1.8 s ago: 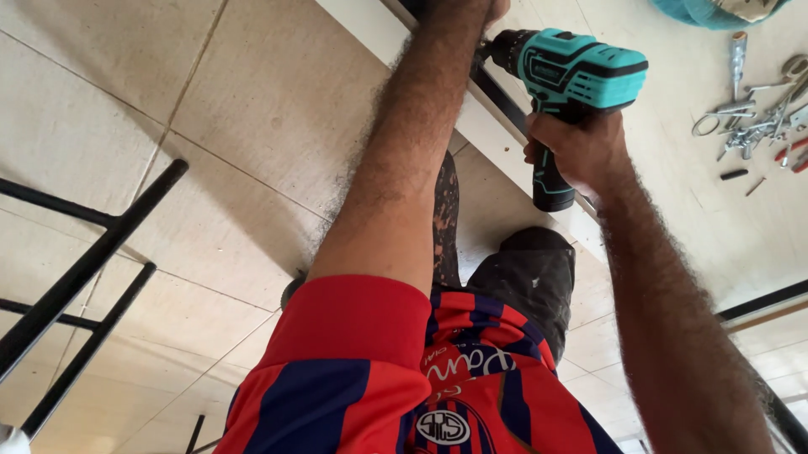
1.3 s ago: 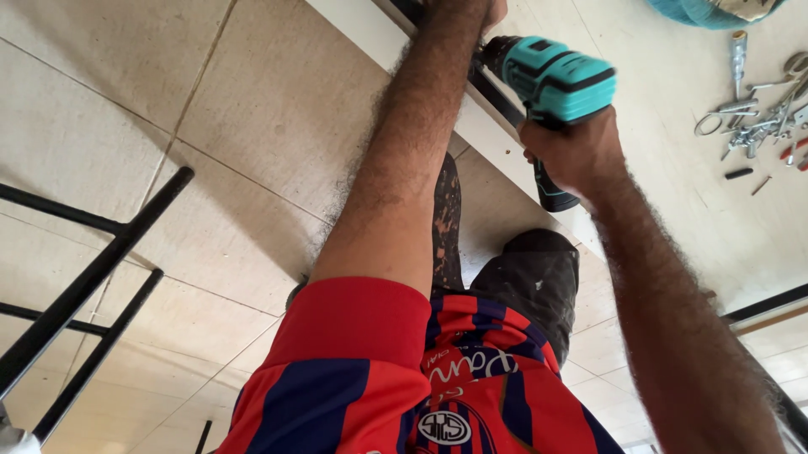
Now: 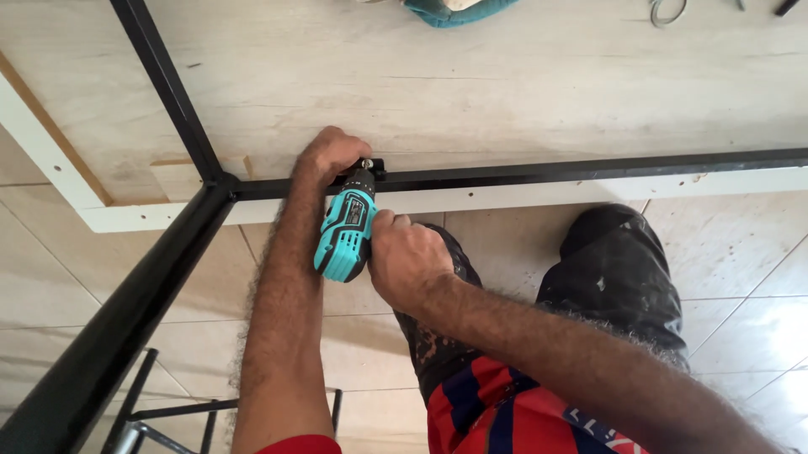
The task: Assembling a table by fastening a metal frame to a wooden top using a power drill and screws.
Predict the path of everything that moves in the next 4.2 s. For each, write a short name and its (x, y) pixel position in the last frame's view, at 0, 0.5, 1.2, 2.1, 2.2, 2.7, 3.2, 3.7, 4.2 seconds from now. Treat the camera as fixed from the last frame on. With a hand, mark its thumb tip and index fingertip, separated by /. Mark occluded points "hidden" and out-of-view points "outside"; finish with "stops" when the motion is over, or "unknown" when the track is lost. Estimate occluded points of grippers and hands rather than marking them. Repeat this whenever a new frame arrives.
right hand: (381, 253)/(388, 233) (385, 250)/(391, 234) (391, 242)/(394, 231) (390, 243)/(394, 233) (390, 244)/(394, 234) (391, 239)/(394, 229) stops

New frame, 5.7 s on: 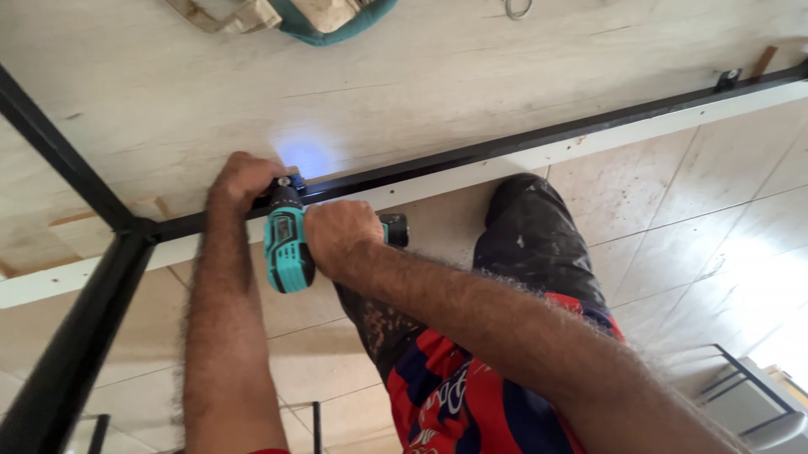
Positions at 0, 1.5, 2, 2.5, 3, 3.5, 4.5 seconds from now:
teal and black cordless drill: (290, 243) (539, 196) (777, 161) outside outside outside outside
left hand: (297, 175)/(282, 177) (284, 180)/(271, 188) (386, 147)/(370, 138) (599, 134)/(574, 124) (607, 135)/(573, 128) (590, 144)/(564, 135) (585, 151)/(567, 136)
right hand: (325, 233)/(329, 240) (531, 218)/(535, 178) (737, 163)/(735, 168) (770, 123)/(767, 140) (802, 113)/outside (799, 112)/(805, 112) (796, 116)/(807, 119)

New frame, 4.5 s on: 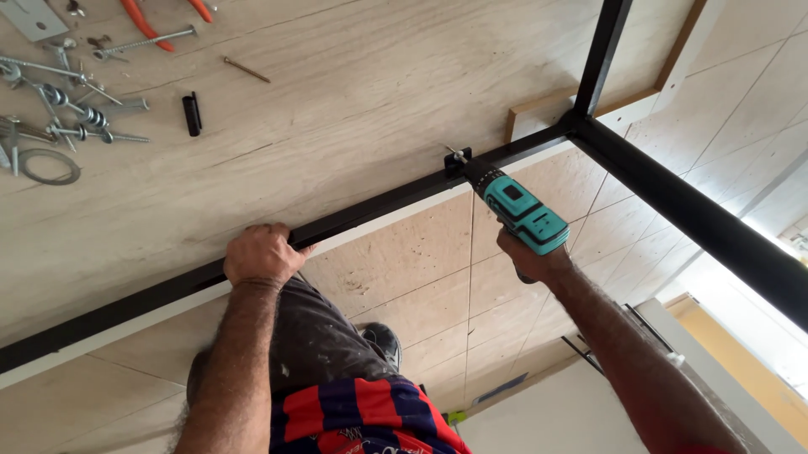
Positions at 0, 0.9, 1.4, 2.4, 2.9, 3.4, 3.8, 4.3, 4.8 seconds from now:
teal and black cordless drill: (520, 213) (518, 213) (514, 220) (498, 219) (493, 203) (500, 188) (485, 216) (482, 219) (494, 206)
left hand: (315, 248)/(281, 240) (319, 247)/(282, 239) (321, 247)/(283, 241) (313, 239)/(288, 232) (281, 256)/(256, 231) (198, 279)/(173, 260) (186, 290)/(157, 279) (187, 289)/(157, 284) (193, 286)/(163, 273)
right hand: (501, 223)/(507, 230) (506, 228)/(517, 238) (502, 231)/(514, 241) (478, 237)/(469, 212) (479, 235)/(478, 213) (485, 223)/(486, 206) (460, 234)/(474, 215) (456, 234)/(468, 209) (477, 235)/(478, 212)

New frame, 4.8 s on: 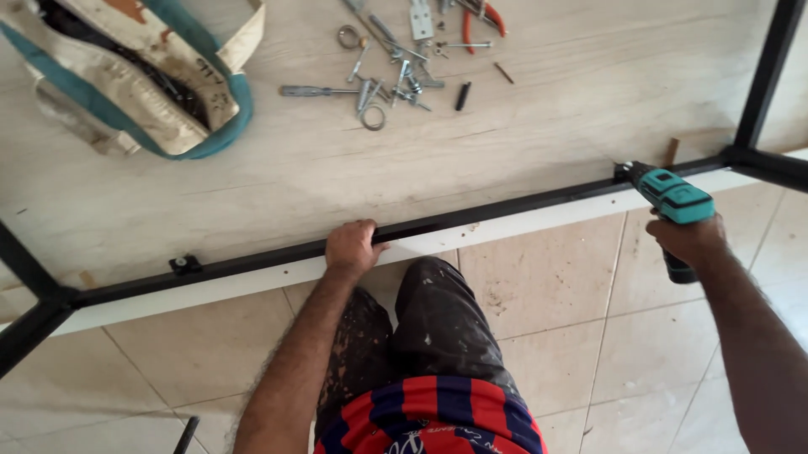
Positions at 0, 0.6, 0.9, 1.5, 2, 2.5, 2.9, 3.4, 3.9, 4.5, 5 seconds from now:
teal and black cordless drill: (673, 201) (678, 199) (677, 200) (679, 198) (675, 197) (668, 200) (666, 201) (662, 202) (661, 198) (285, 364) outside
left hand: (390, 246)/(372, 233) (393, 246)/(372, 229) (394, 246)/(371, 230) (393, 246)/(371, 231) (416, 134)/(416, 141) (422, 59)/(406, 51) (407, 61)/(408, 69) (410, 99)/(413, 112) (414, 292)/(420, 296) (206, 373)/(209, 367) (112, 440)/(112, 440)
right hand: (655, 228)/(653, 211) (661, 228)/(657, 216) (661, 228)/(656, 217) (662, 227)/(656, 215) (658, 226)/(656, 212) (655, 227)/(668, 214) (655, 228)/(667, 213) (650, 229)/(666, 218) (640, 227)/(649, 197) (302, 392)/(290, 380) outside

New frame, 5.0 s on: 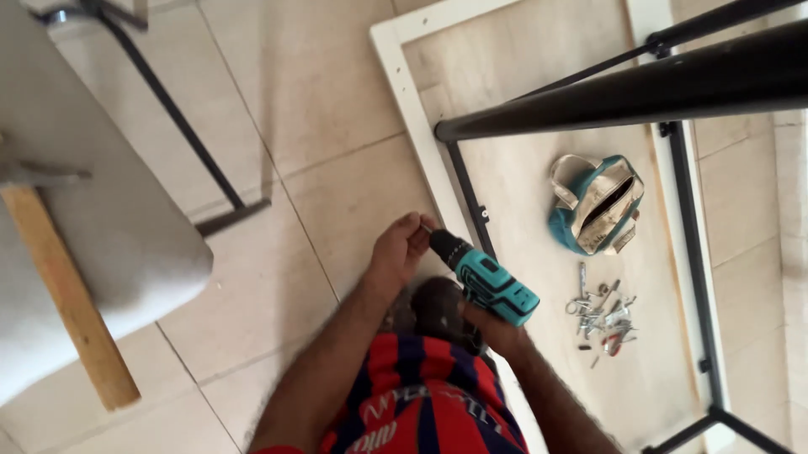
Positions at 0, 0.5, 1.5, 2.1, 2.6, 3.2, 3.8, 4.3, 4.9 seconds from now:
teal and black cordless drill: (489, 284) (515, 266) (576, 195) (508, 101) (498, 107) stops
left hand: (416, 216)/(424, 220) (439, 212)/(437, 213) (432, 203)/(430, 197) (382, 167)/(373, 185) stops
right hand: (462, 306)/(464, 280) (489, 292)/(497, 300) (552, 209)/(547, 212) (519, 117)/(524, 110) (507, 122)/(514, 112) (511, 125)/(518, 114) stops

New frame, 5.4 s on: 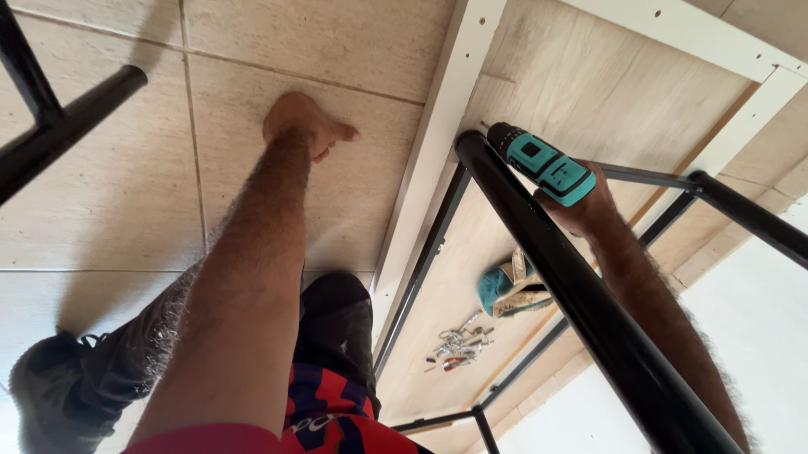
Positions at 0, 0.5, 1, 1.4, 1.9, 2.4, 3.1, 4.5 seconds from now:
teal and black cordless drill: (545, 165) (542, 167) (540, 168) (543, 168) (541, 163) (545, 255) (384, 403) (387, 361)
left hand: (354, 134)/(330, 146) (357, 134)/(327, 142) (358, 132)/(326, 143) (359, 132)/(327, 142) (360, 134)/(328, 142) (353, 138)/(331, 145) (338, 125)/(305, 143) (415, 293)/(417, 282)
right hand: (545, 194)/(557, 198) (547, 197)/(557, 193) (545, 195)/(555, 194) (550, 193)/(558, 193) (544, 192)/(560, 192) (512, 284)/(507, 293) (354, 418)/(367, 406) (371, 366)/(382, 371)

